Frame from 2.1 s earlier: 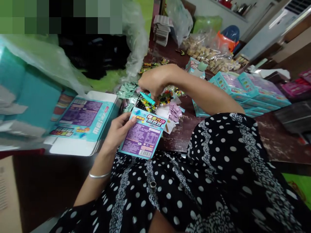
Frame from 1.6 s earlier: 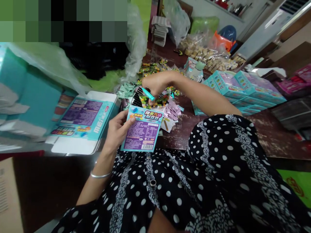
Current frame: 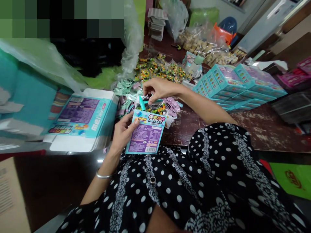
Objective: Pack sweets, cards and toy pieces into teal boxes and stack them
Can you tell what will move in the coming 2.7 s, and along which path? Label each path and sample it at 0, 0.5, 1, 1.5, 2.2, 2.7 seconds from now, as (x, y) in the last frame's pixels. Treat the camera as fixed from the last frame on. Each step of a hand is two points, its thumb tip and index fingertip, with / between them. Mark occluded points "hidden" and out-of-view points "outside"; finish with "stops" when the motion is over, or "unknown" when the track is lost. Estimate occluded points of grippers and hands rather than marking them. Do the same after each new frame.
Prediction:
teal box with purple label: (146, 133) (146, 134) (149, 135) (148, 133) (149, 137) (149, 142)
left hand: (140, 120)/(138, 113) (141, 121)/(140, 115) (143, 121)/(141, 114) (139, 122)/(136, 114) (137, 120)/(137, 119) (140, 119)/(134, 121)
right hand: (148, 106)/(145, 97) (147, 107)/(147, 107) (144, 110)/(138, 111) (156, 106)/(152, 107) (160, 118)/(159, 121) (153, 120)/(159, 119)

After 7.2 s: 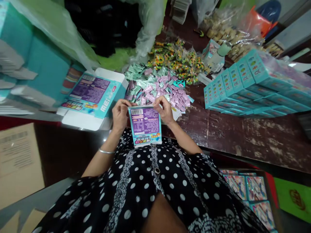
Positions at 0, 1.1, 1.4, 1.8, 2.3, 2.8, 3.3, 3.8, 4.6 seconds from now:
teal box with purple label: (145, 124) (145, 126) (130, 96) (126, 131) (118, 130) (126, 129) (126, 129) (126, 130) (137, 126)
left hand: (128, 101)/(128, 105) (136, 114)/(136, 107) (108, 94)/(98, 82) (126, 124)/(126, 109) (118, 119)/(115, 117) (129, 119)/(127, 113) (128, 118)/(127, 113) (129, 119)/(127, 113) (141, 113)/(139, 111)
right hand: (152, 103)/(157, 104) (148, 112)/(142, 104) (162, 107)/(160, 91) (153, 96)/(147, 100) (162, 125)/(163, 125) (170, 120)/(173, 111) (174, 121)/(173, 122) (173, 123)/(174, 118) (182, 103)/(185, 109)

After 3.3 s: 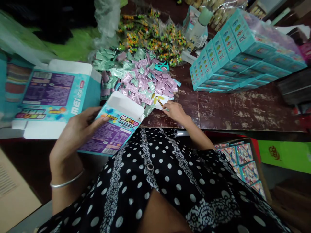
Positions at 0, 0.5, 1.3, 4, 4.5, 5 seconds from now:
teal box with purple label: (111, 129) (111, 130) (123, 123) (91, 116) (76, 120) (78, 120)
white picture card with sweet sachets: (161, 103) (161, 104) (159, 93) hidden hidden hidden
clear bag of colourful toy pieces: hidden hidden hidden (156, 48) (127, 40) (93, 31)
small teal plastic tool: hidden hidden hidden (147, 23) (113, 11) outside
left hand: (109, 117)/(107, 111) (109, 117)/(108, 111) (123, 109)/(121, 106) (67, 99)/(78, 107) (47, 95)/(71, 104) (51, 97)/(72, 107)
right hand: (164, 110)/(163, 110) (163, 111)/(164, 106) (167, 88)/(171, 94) (140, 35)/(151, 35) unknown

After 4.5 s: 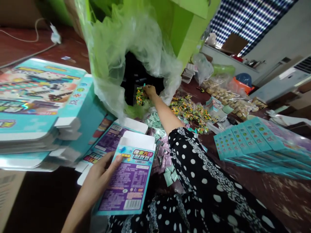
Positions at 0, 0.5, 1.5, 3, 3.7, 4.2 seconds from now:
teal box with purple label: (126, 178) (126, 176) (170, 176) (173, 179) (172, 183) (177, 185)
clear bag of colourful toy pieces: (175, 114) (156, 106) (204, 168) (182, 150) (181, 157) (187, 160)
small teal plastic tool: (173, 101) (155, 93) (191, 143) (194, 137) (189, 142) (185, 146)
black plastic grid plate: hidden (145, 100) (165, 149) hidden hidden hidden
left hand: (125, 154)/(124, 156) (123, 154)/(123, 157) (165, 161)/(159, 153) (171, 165)/(165, 153) (173, 170)/(166, 156) (174, 169)/(168, 155)

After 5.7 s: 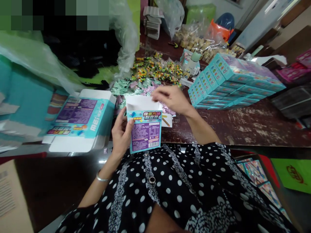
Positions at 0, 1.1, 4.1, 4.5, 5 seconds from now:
teal box with purple label: (145, 129) (149, 138) (267, 71) stops
teal box with purple label: (78, 118) (78, 118) (137, 140) (132, 117) (146, 129)
left hand: (134, 118)/(127, 106) (141, 116)/(139, 116) (139, 128)/(144, 126) (124, 111)/(119, 110) (130, 109)/(134, 115)
right hand: (150, 96)/(152, 102) (150, 120)/(145, 119) (154, 141)/(153, 139) (156, 100)/(152, 88) (153, 108)/(152, 112)

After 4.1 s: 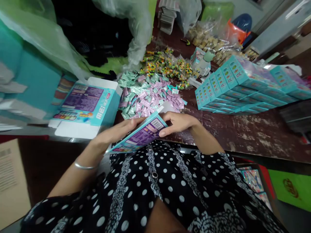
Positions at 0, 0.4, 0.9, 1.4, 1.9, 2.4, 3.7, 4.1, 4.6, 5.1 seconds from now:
teal box with purple label: (140, 135) (136, 112) (149, 125) (149, 131) (149, 130) (138, 109) (115, 130) (113, 131) (117, 132) (126, 127)
white picture card with sweet sachets: hidden (170, 119) hidden hidden hidden hidden (169, 119) (170, 119) (169, 116) (170, 104)
left hand: (145, 123)/(149, 122) (131, 104)/(125, 102) (136, 103)/(139, 110) (145, 111)/(138, 110) (142, 109)/(143, 110) (125, 103)/(120, 97) (115, 127)/(106, 128) (113, 126)/(101, 128) (119, 127)/(108, 128) (127, 122)/(121, 120)
right hand: (158, 138)/(157, 136) (166, 96)/(162, 84) (159, 105)/(157, 109) (153, 111)/(157, 111) (154, 109)/(147, 112) (157, 121)/(156, 100) (172, 123)/(172, 124) (175, 119)/(167, 117) (161, 128)/(163, 124) (173, 104)/(173, 106)

